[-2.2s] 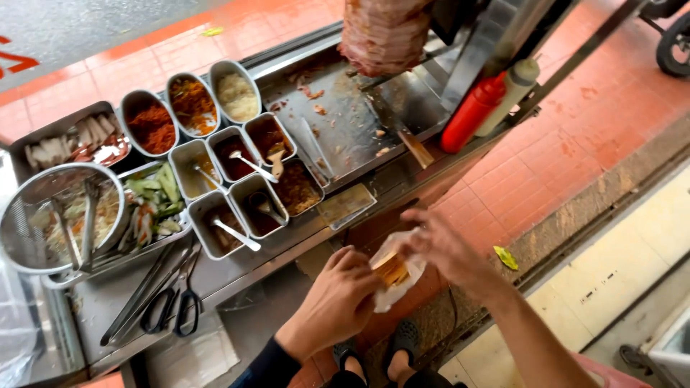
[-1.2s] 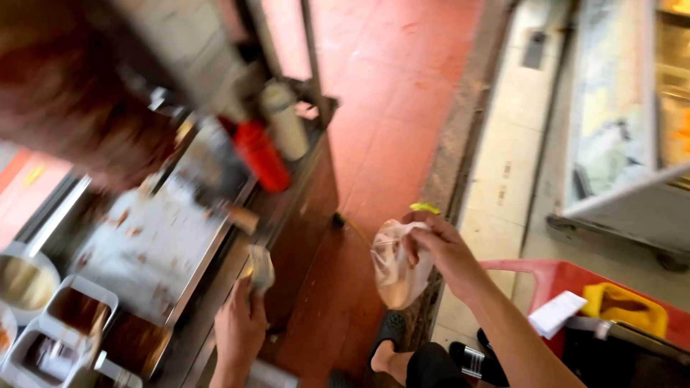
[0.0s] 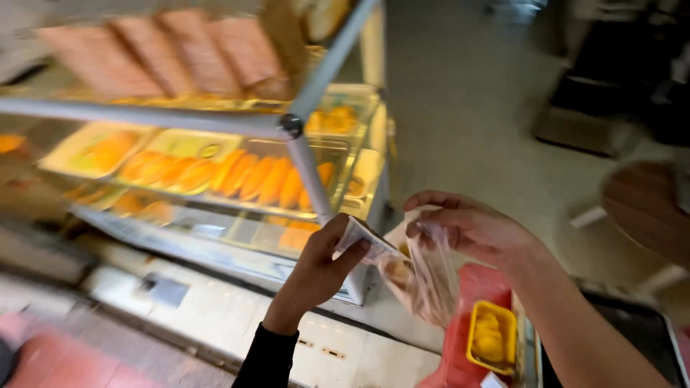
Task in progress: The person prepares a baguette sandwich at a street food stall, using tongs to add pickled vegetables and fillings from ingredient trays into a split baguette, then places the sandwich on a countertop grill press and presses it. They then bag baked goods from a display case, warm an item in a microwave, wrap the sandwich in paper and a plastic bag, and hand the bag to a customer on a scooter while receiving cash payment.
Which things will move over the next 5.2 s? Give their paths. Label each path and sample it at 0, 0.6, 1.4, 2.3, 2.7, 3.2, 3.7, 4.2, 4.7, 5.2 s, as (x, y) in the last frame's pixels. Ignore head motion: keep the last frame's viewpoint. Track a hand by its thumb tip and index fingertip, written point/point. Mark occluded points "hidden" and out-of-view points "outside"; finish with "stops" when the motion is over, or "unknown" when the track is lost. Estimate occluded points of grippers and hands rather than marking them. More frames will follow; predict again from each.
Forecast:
sandwich in a plastic bag: (420, 275) (451, 133) (447, 23) outside outside (204, 4) (198, 4) hidden hidden hidden
blue banknote: (364, 239) (444, 98) (438, 16) outside (115, 6) (113, 0) (113, 0) (113, 0) hidden hidden
yellowish banknote: (377, 237) (461, 76) outside outside outside outside outside (190, 11) (235, 38) (248, 62)
thin clear plastic bag: hidden hidden hidden hidden hidden (119, 11) outside outside (250, 29) (287, 66)
left hand: (368, 248)/(371, 239) (445, 101)/(440, 87) (435, 14)/(437, 16) outside outside/(116, 11) (131, 18)/(130, 22) outside outside (247, 23)/(254, 30) (299, 48)/(298, 51)
right hand: (424, 218)/(409, 211) (493, 79)/(464, 81) outside/(451, 5) outside outside outside outside (201, 9)/(203, 16) (246, 41)/(251, 50) (261, 71)/(262, 73)

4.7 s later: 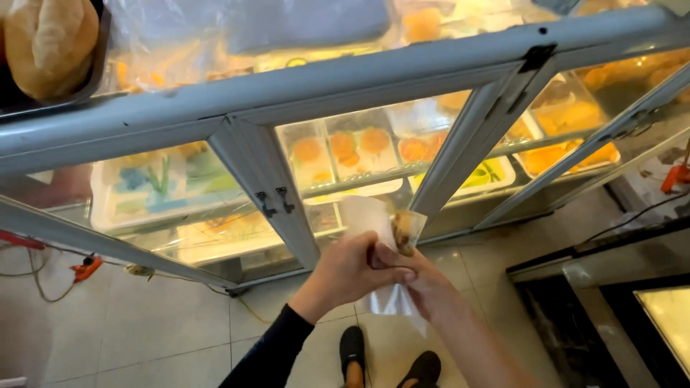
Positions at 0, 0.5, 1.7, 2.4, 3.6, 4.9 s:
sandwich in a plastic bag: hidden hidden outside (329, 343) outside hidden
yellowish banknote: (406, 232) (401, 253) (357, 333) (362, 282) (244, 339) (285, 288)
thin clear plastic bag: (377, 259) (322, 299) (276, 351) (305, 296) (188, 380) (243, 302)
chocolate sprinkled donut: hidden (210, 222) (210, 222) (210, 222) (210, 222) (198, 257)
left hand: (401, 272)/(372, 267) (284, 323)/(255, 282) (289, 355)/(299, 310) (263, 211)/(264, 205) (217, 385)/(221, 372) (218, 263)/(181, 243)
right hand: (385, 245)/(377, 249) (370, 262)/(371, 263) (320, 344)/(334, 356) (342, 293)/(352, 288) (242, 355)/(247, 338) (277, 299)/(288, 286)

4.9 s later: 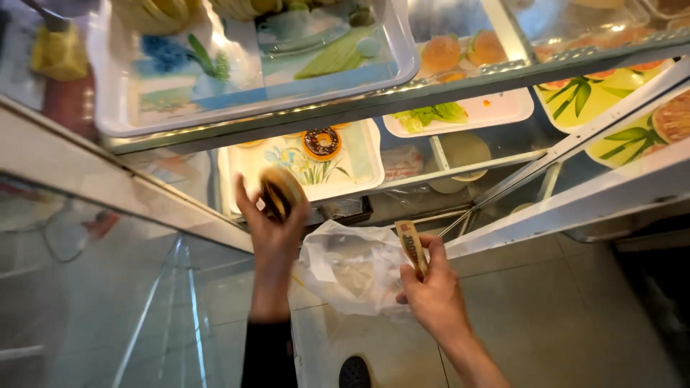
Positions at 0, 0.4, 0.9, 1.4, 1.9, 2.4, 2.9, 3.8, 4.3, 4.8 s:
yellowish banknote: (412, 248) (495, 328) outside hidden outside outside outside hidden hidden hidden
thin clear plastic bag: (354, 267) (398, 350) outside hidden outside (643, 126) outside hidden hidden hidden
chocolate sprinkled donut: (278, 196) (398, 310) outside outside outside (517, 184) (540, 98) hidden hidden hidden
metal-framed glass cabinet door: (108, 280) (108, 280) (108, 280) (108, 280) (235, 166) (213, 143) (190, 83) hidden hidden hidden
metal-framed glass cabinet door: (550, 194) (550, 194) (550, 194) (550, 194) (643, 105) (550, 100) (570, 57) stops
left hand: (309, 206)/(246, 176) (423, 347)/(387, 289) outside unknown
right hand: (402, 264)/(413, 245) (489, 349)/(505, 313) outside unknown

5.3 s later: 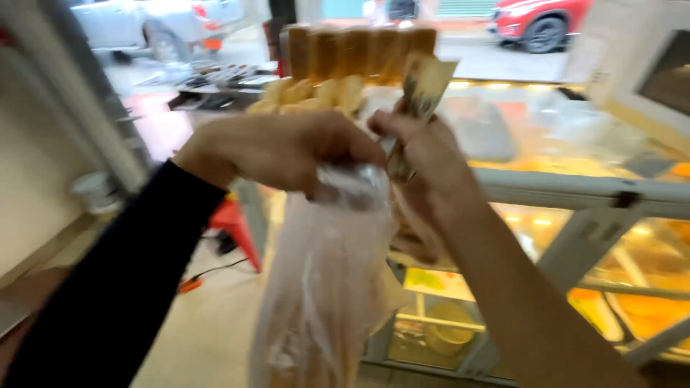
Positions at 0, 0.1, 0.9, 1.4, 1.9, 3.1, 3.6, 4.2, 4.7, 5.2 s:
sandwich in a plastic bag: (415, 232) (358, 234) (75, 245) (158, 144) (207, 95) (341, 70) (362, 56) (384, 44) (384, 33) (388, 29)
yellowish banknote: (423, 99) (328, 133) (95, 170) (147, 101) (189, 75) (350, 49) (365, 41) (385, 29) (384, 20) (388, 19)
thin clear plastic bag: (391, 138) (344, 149) (31, 222) (123, 143) (171, 101) (320, 69) (349, 59) (370, 42) (373, 34) (378, 27)
chocolate sprinkled donut: hidden hidden hidden hidden (167, 101) (318, 70) (347, 60) (369, 43) (371, 35) (377, 28)
plastic bag of buns: (323, 291) (287, 313) (96, 264) (166, 166) (211, 122) (338, 87) (360, 74) (380, 52) (382, 44) (387, 37)
left hand: (323, 194)/(389, 170) (272, 229)/(315, 208) (86, 195)/(84, 183) (140, 126)/(136, 114) (194, 90)/(195, 75) (334, 56)/(336, 60) (363, 49)/(361, 55) (377, 32)/(376, 34) (380, 25)/(381, 29) (378, 19)/(379, 26)
right hand: (384, 113)/(384, 115) (300, 151)/(301, 153) (69, 189)/(89, 186) (138, 115)/(146, 113) (186, 85)/(188, 89) (342, 58)/(344, 56) (361, 45)/(365, 44) (380, 34)/(382, 34) (382, 22)/(384, 21) (386, 21)/(388, 20)

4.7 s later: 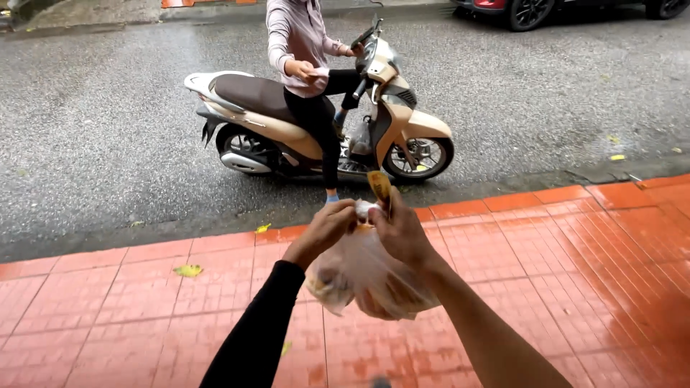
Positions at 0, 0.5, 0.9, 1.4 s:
sandwich in a plastic bag: (401, 291) (366, 143) (344, 124) (323, 118)
yellowish banknote: (381, 191) (355, 95) (347, 88) (326, 86)
thin clear plastic bag: (332, 275) (323, 133) (318, 115) hidden
chocolate sprinkled donut: (327, 286) (319, 136) (316, 121) hidden
plastic bag of buns: (375, 275) (352, 135) (337, 118) (316, 114)
bunch of pink and blue banknotes: (318, 72) (318, 72) (303, 86) (290, 88)
left hand: (357, 207)/(364, 218) (314, 90)/(319, 108) (307, 98)/(313, 101) (293, 104)/(298, 104)
right hand: (371, 210)/(376, 193) (349, 103)/(354, 99) (341, 95)/(347, 90) (322, 92)/(327, 91)

